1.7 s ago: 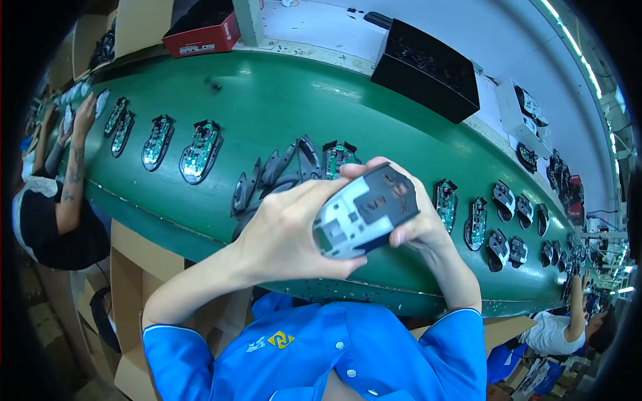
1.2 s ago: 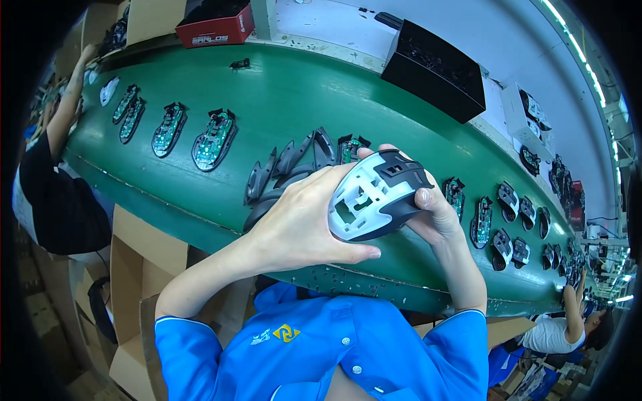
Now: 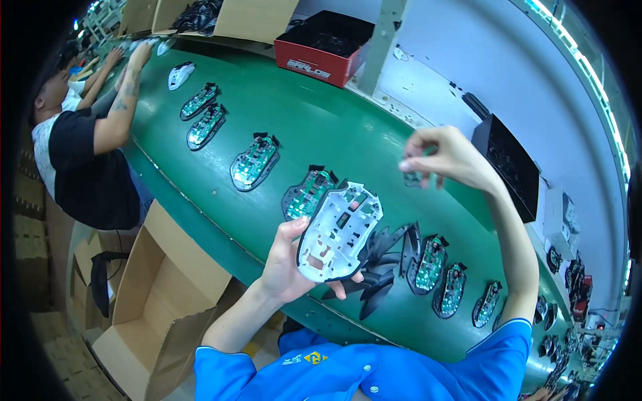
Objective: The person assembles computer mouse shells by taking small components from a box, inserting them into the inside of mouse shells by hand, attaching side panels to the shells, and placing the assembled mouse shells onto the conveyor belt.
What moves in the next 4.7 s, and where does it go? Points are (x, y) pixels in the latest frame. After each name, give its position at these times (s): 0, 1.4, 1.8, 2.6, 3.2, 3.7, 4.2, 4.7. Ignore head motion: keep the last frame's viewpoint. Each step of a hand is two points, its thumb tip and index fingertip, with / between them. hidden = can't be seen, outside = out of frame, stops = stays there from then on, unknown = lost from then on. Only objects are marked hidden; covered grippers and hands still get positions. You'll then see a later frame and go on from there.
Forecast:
white and black mouse shell: (339, 233) (411, 305) (415, 294) (432, 300) (506, 230) (493, 252) stops
white and black mouse shell: (181, 74) (181, 74) (181, 74) (181, 74) (181, 74) (181, 74) (188, 75) (332, 143)
small black plastic component: (411, 177) (431, 308) (427, 299) (439, 310) hidden hidden hidden hidden
pile of black side panels: (377, 269) (377, 269) (377, 269) (377, 269) (377, 269) (377, 269) (371, 257) (381, 254)
left hand: (299, 213)/(353, 215) (413, 301)/(422, 278) (411, 292)/(418, 266) (409, 317)/(431, 271) (402, 285)/(392, 210) (174, 94)/(150, 97) (186, 82)/(164, 82) (267, 147)/(291, 144)
right hand: (405, 167)/(414, 164) (439, 310)/(460, 280) (429, 310)/(464, 253) (423, 311)/(468, 274) (506, 244)/(520, 206) (501, 262)/(502, 226) (358, 293)/(343, 257) (355, 265)/(355, 248)

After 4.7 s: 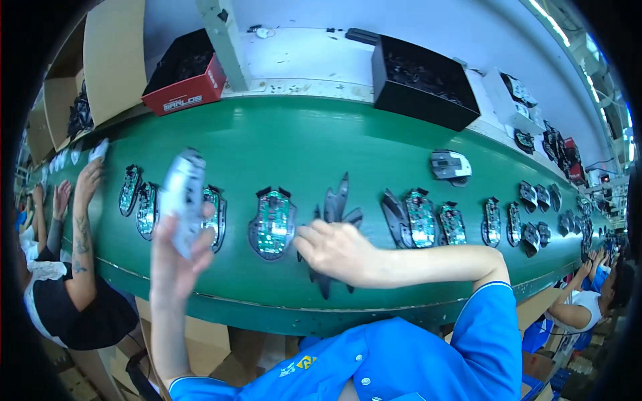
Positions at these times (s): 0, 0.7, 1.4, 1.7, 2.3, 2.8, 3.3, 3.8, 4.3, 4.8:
white and black mouse shell: (184, 200) (372, 240) (376, 248) (382, 252) (394, 257) (406, 274) (406, 254) (340, 223) (329, 208) (395, 275)
black curved side panel: hidden (417, 276) (410, 287) (412, 289) (415, 295) (428, 307) hidden hidden hidden hidden
pile of black side panels: (333, 236) (355, 232) (387, 226) stops
left hand: (169, 213)/(193, 190) (395, 316)/(362, 206) (391, 311)/(354, 230) (389, 308)/(361, 231) (396, 306)/(376, 235) (404, 318)/(392, 256) (413, 296)/(390, 229) (278, 252)/(318, 237) (277, 203)/(327, 198) (400, 267)/(416, 261)
right hand: (317, 256)/(308, 242) (429, 268)/(422, 252) (415, 283)/(429, 239) (417, 289)/(421, 220) (426, 296)/(403, 204) (440, 313)/(406, 228) (420, 294)/(402, 216) (417, 72)/(417, 70) (431, 76)/(432, 74) (439, 269)/(426, 264)

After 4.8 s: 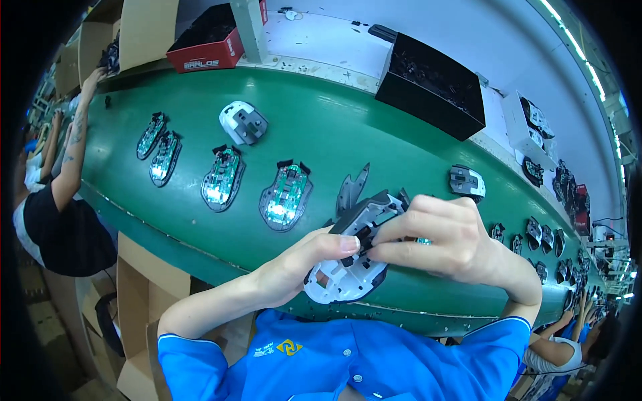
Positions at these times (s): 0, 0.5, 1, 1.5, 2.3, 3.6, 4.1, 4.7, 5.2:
white and black mouse shell: (353, 251) (367, 269) (365, 236) (373, 231) (390, 222) (425, 162) stops
white and black mouse shell: (244, 122) (244, 122) (244, 122) (244, 122) (244, 122) (244, 122) (290, 109) (337, 232) (335, 238)
small black plastic component: (359, 244) (370, 251) (368, 224) (371, 218) (384, 210) hidden hidden hidden hidden
black curved side panel: hidden hidden hidden hidden hidden (428, 229) (410, 227) (374, 244) (360, 261)
left hand: (352, 234)/(381, 245) (363, 263)/(373, 224) (357, 229)/(365, 203) (356, 235)/(360, 192) (358, 273)/(346, 165) (245, 117)/(284, 101) (294, 131)/(271, 108) (332, 299)/(335, 172) (330, 289)/(313, 192)
right hand: (401, 256)/(385, 246) (408, 271)/(385, 254) (376, 238)/(383, 184) (371, 238)/(398, 174) (396, 230)/(383, 154) (436, 222)/(424, 188) (413, 205)/(400, 192) (397, 240)/(397, 225) (380, 255)/(393, 223)

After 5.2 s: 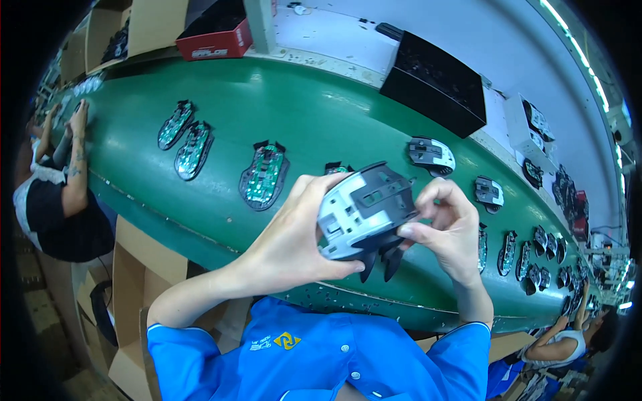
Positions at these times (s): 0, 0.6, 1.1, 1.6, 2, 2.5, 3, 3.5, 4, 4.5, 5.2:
white and black mouse shell: (367, 211) (382, 240) (370, 212) (274, 152) (301, 158) (348, 236) (351, 253) (362, 219) (361, 214) (372, 218) (394, 133)
small black plastic component: hidden hidden hidden hidden (420, 71) (349, 236) (356, 248) (365, 208) (361, 199) (371, 208) hidden
black curved side panel: (381, 241) (386, 274) (363, 243) hidden hidden hidden hidden hidden hidden hidden hidden
left hand: (355, 265)/(344, 172) (363, 284)/(367, 204) (355, 258)/(353, 194) (235, 145)/(282, 166) (266, 141)/(316, 158) (347, 221)/(363, 219) (360, 241)/(371, 205) (353, 218)/(358, 195) (352, 216)/(353, 176) (348, 234)/(353, 173) (219, 141)/(201, 83)
right hand: (402, 232)/(414, 203) (396, 290)/(380, 192) (392, 259)/(373, 183) (423, 75)/(428, 77) (436, 84)/(435, 82) (401, 258)/(383, 239) (392, 259)/(382, 247) (370, 222)/(376, 166) (364, 227)/(398, 153) (365, 235)/(402, 171) (404, 142)/(397, 97)

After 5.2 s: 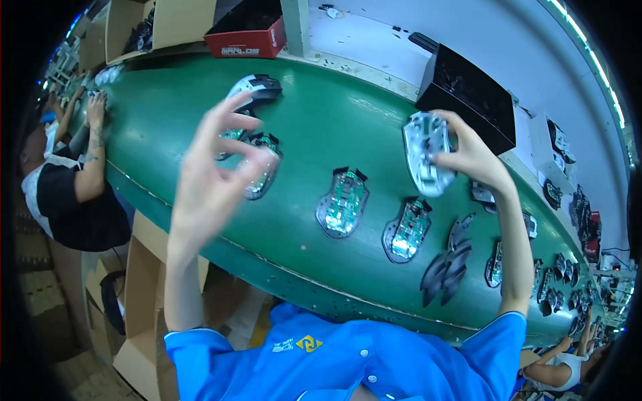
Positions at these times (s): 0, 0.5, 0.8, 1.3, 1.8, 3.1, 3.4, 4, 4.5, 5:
white and black mouse shell: (255, 90) (256, 92) (222, 69) (309, 248) (251, 138) (276, 220) (299, 203) (336, 215) (218, 185) (170, 177)
black curved side panel: hidden hidden hidden hidden hidden (357, 227) (385, 230) (394, 258) (319, 199) hidden
pile of black side panels: (448, 263) (448, 263) (441, 273) (380, 278) (300, 221) (282, 197) stops
left hand: (271, 155)/(249, 93) (256, 108)/(242, 79) (229, 81)/(226, 76) (311, 279)/(298, 223) (265, 162)/(242, 127) (286, 262)/(278, 199) (317, 247)/(303, 181) (315, 217)/(323, 192) (232, 204)/(195, 166) (199, 200)/(152, 169)
right hand: (437, 161)/(431, 117) (449, 266)/(456, 216) (425, 309)/(434, 269) (374, 291)/(374, 260) (283, 231)/(295, 191) (364, 235)/(355, 221) (391, 229)/(395, 168) (421, 233)/(405, 226) (340, 178)/(332, 175) (318, 167)/(310, 146)

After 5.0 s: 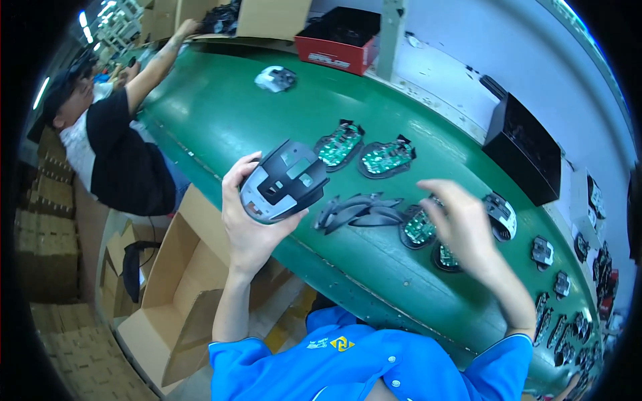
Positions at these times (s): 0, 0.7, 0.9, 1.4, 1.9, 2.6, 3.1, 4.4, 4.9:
white and black mouse shell: (284, 181) (364, 198) (374, 192) (423, 219) (441, 273) (446, 252) (440, 230) (454, 248) (511, 290)
small black plastic component: hidden hidden hidden (476, 223) (446, 263) (451, 241) (440, 218) (456, 237) hidden
left hand: (303, 210)/(256, 165) (367, 234)/(367, 190) (365, 207)/(380, 184) (408, 197)/(428, 222) (431, 282)/(438, 251) (439, 246)/(446, 223) (431, 222)/(430, 201) (439, 261)/(449, 193) (259, 103)/(267, 68)
right hand: (427, 206)/(425, 185) (511, 140)/(512, 139) (503, 141)/(503, 138) (499, 233)/(494, 221) (468, 297)/(460, 273) (452, 254)/(467, 214) (440, 255)/(476, 185) (447, 260)/(481, 199) (504, 321)/(510, 290)

